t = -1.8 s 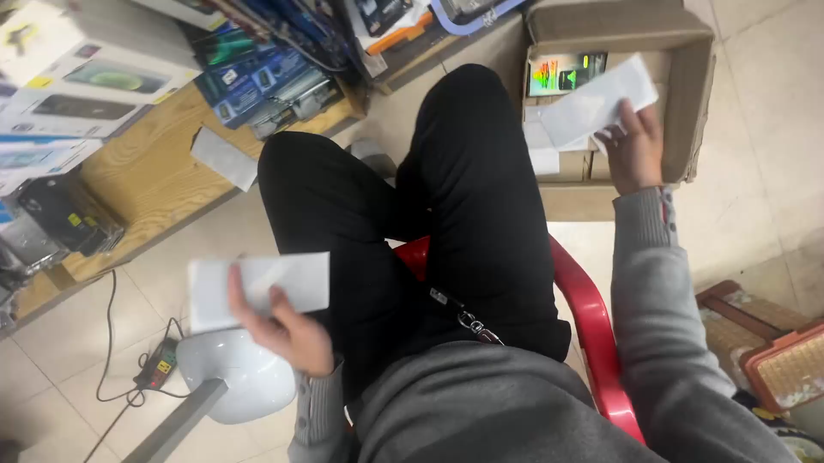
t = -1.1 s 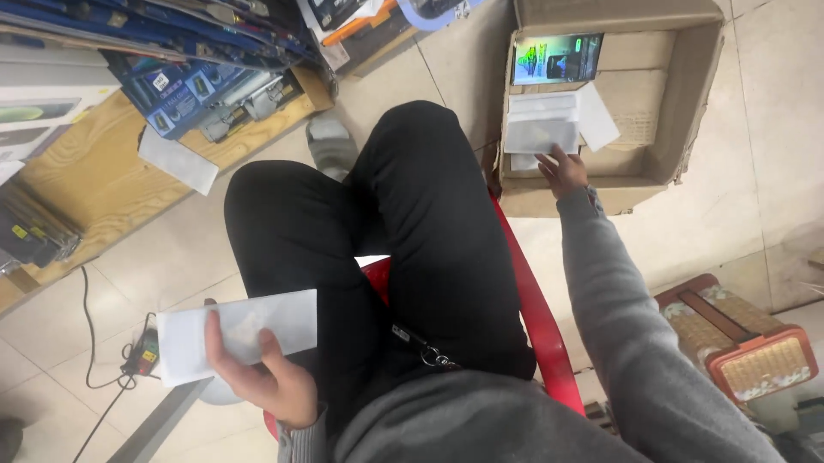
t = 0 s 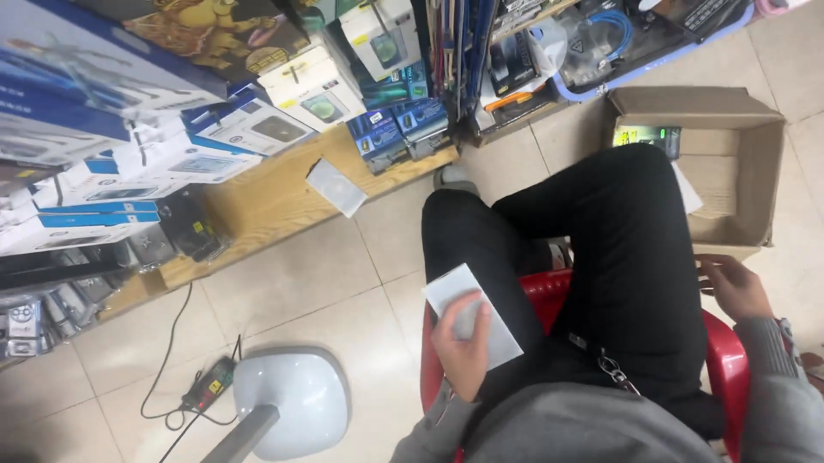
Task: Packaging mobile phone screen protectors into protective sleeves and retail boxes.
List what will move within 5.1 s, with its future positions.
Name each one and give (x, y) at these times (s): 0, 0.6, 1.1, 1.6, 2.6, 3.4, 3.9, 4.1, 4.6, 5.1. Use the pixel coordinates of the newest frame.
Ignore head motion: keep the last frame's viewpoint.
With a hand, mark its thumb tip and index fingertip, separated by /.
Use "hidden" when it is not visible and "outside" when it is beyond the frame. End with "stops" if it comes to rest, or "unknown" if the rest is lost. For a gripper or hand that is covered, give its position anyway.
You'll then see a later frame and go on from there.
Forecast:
white protective sleeve: (472, 318) (460, 310) (571, 302) (563, 295) (539, 268) (567, 295) (561, 295) (558, 292) (564, 309) (572, 316)
black screen protector with gold logo: hidden hidden hidden hidden (641, 197) (588, 233) (590, 248) (585, 247) (582, 252) (593, 256)
left hand: (484, 305)/(480, 296) (473, 301)/(467, 289) (572, 293)/(559, 251) (576, 301)/(549, 259) (538, 267)/(534, 257) (570, 289)/(568, 274) (565, 287)/(566, 269) (562, 286)/(563, 266) (569, 294)/(569, 300) (581, 302)/(578, 307)
right hand: (707, 264)/(697, 261) (742, 197)/(735, 193) (597, 231)/(577, 223) (575, 250)/(570, 255) (682, 186)/(668, 195) (612, 210)/(606, 183) (617, 248)/(610, 205) (595, 265)/(583, 223) (570, 308)/(539, 276) (621, 229)/(599, 196)

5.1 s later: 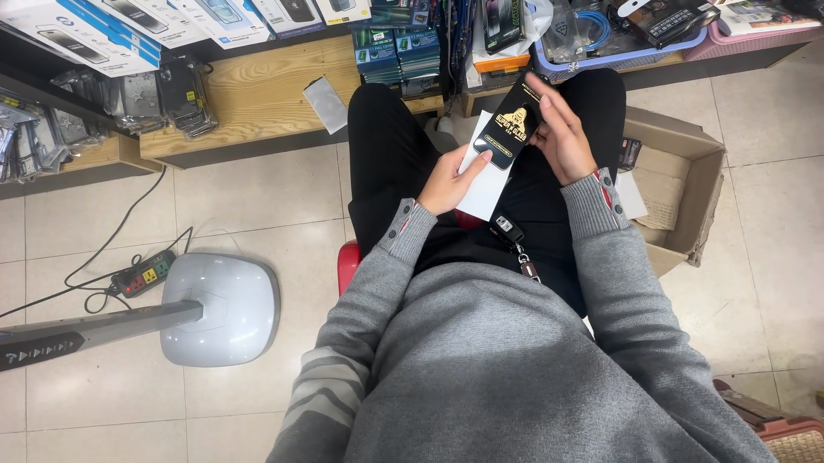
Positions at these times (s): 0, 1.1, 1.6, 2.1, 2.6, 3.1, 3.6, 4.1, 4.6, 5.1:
white protective sleeve: (485, 172) (479, 161) (485, 168) (475, 158) (470, 153) (482, 164) (479, 160) (466, 151) (470, 153) (484, 168)
black screen protector with gold logo: (514, 120) (498, 104) (509, 114) (491, 105) (480, 95) (502, 109) (497, 105) (476, 93) (481, 93) (506, 112)
left hand: (494, 153)/(493, 168) (483, 142)/(489, 153) (484, 153)/(492, 149) (479, 139)/(483, 156) (472, 134)/(477, 147) (482, 149)/(489, 145) (477, 146)/(484, 140) (468, 129)/(473, 146) (472, 132)/(476, 146) (483, 152)/(491, 150)
right hand: (540, 98)/(531, 74) (506, 133)/(485, 127) (543, 96)/(538, 65) (499, 141)/(488, 113) (498, 145)/(480, 137) (534, 104)/(519, 83) (528, 108)/(523, 74) (497, 148)/(480, 128) (505, 139)/(485, 130) (539, 100)/(543, 64)

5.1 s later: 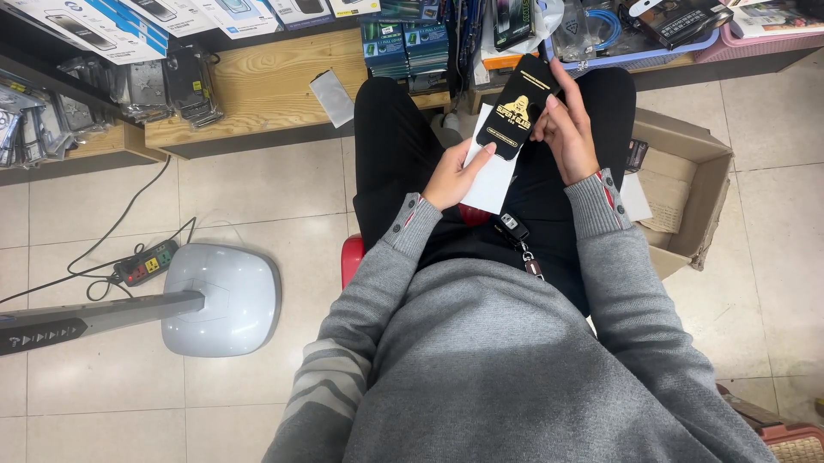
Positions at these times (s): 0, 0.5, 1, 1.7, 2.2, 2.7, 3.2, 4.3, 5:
black screen protector with gold logo: (515, 108) (507, 102) (506, 100) (524, 119) (515, 109) (516, 108) (524, 117) (501, 98) (519, 111)
right hand: (549, 97)/(554, 60) (508, 137)/(503, 100) (504, 150)/(488, 129) (543, 101)/(547, 65) (499, 146)/(494, 106) (498, 151)/(483, 129) (535, 108)/(528, 79) (496, 156)/(481, 128) (549, 99)/(552, 65)

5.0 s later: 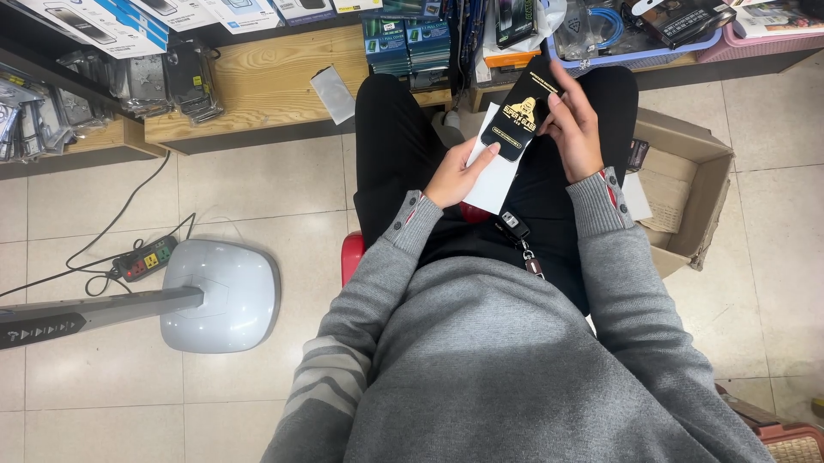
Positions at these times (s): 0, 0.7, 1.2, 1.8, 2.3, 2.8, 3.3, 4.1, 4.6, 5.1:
white protective sleeve: (494, 165) (483, 150) (477, 147) (493, 166) (487, 157) (489, 158) (495, 170) (487, 160) (489, 156) (479, 151)
black screen protector with gold logo: (521, 109) (499, 92) (489, 90) (524, 112) (508, 100) (510, 101) (527, 117) (511, 103) (511, 94) (522, 104)
left hand: (495, 150)/(504, 144) (486, 129)/(491, 145) (477, 127)/(482, 139) (495, 151)/(504, 150) (493, 139)/(495, 154) (494, 138)/(496, 154) (498, 155)/(506, 156) (494, 140)/(497, 155) (495, 141)/(499, 150) (480, 135)/(487, 149)
right hand: (552, 97)/(555, 63) (508, 138)/(500, 102) (504, 145)/(486, 133) (549, 96)/(565, 56) (503, 145)/(498, 102) (508, 134)/(494, 116) (549, 95)/(561, 57) (497, 162)/(481, 131) (547, 98)/(563, 64) (525, 111)/(524, 107)

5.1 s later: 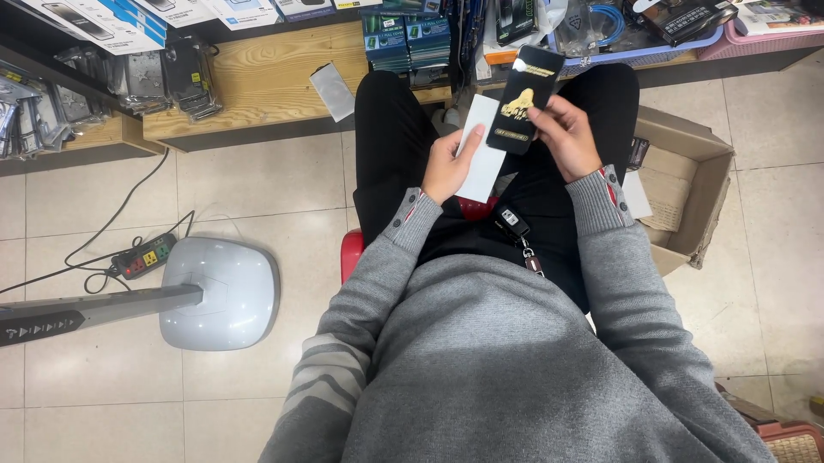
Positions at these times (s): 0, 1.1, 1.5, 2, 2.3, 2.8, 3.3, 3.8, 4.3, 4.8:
white protective sleeve: (480, 148) (491, 152) (491, 153) (492, 154) (488, 153) (487, 148) (603, 74) (627, 193) (596, 199) (594, 194)
black screen protector with gold logo: (524, 100) (550, 78) (528, 93) (528, 96) (513, 103) hidden hidden hidden hidden hidden
left hand: (482, 132)/(489, 146) (487, 136)/(496, 138) (493, 135)/(497, 132) (490, 138)/(495, 135) (486, 136)/(492, 132) (486, 132)/(489, 122) (456, 112)/(467, 108) (428, 98)/(429, 87) (442, 108)/(433, 91) (455, 116)/(444, 87)
right hand: (527, 108)/(525, 104) (544, 102)/(544, 88) (525, 112)/(532, 85) (534, 108)/(549, 69) (523, 118)/(523, 92) (508, 133)/(507, 96) (636, 67)/(636, 64) (643, 202)/(648, 205) (596, 205)/(600, 210) (594, 196)/(592, 214)

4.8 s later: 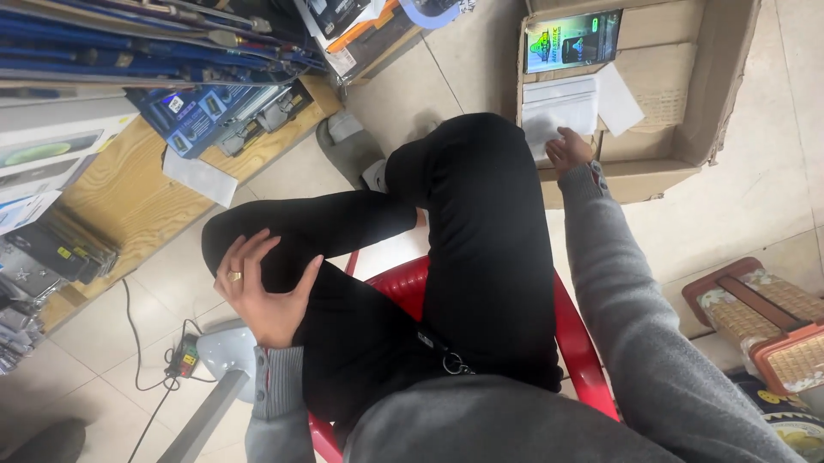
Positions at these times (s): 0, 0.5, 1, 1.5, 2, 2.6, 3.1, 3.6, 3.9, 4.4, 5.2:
stack of white sleeves: (559, 95) (561, 105) (561, 101) (561, 90) (571, 93) (594, 106) (257, 287) (261, 237) (266, 236) (260, 229) (235, 230)
black anti-static glass retail box: (337, 14) (337, 14) (337, 14) (337, 14) (337, 14) (337, 14) (337, 14) (337, 14) outside (331, 61) (350, 214)
left hand: (318, 253)/(279, 241) (317, 250)/(284, 238) (317, 249)/(284, 238) (319, 250)/(287, 240) (322, 248)/(289, 238) (265, 237)/(293, 218) (212, 246)/(260, 191) (209, 205)/(250, 172) (224, 199)/(261, 170) (213, 199)/(246, 161) (179, 218)/(189, 182)
right hand: (558, 126)/(565, 139) (563, 115)/(563, 132) (560, 113)/(566, 127) (564, 95)/(559, 111) (569, 98)/(573, 103) (612, 131)/(627, 65) (293, 263)/(286, 244) (349, 4)/outside outside (365, 42)/(368, 24) (383, 186)/(365, 181)

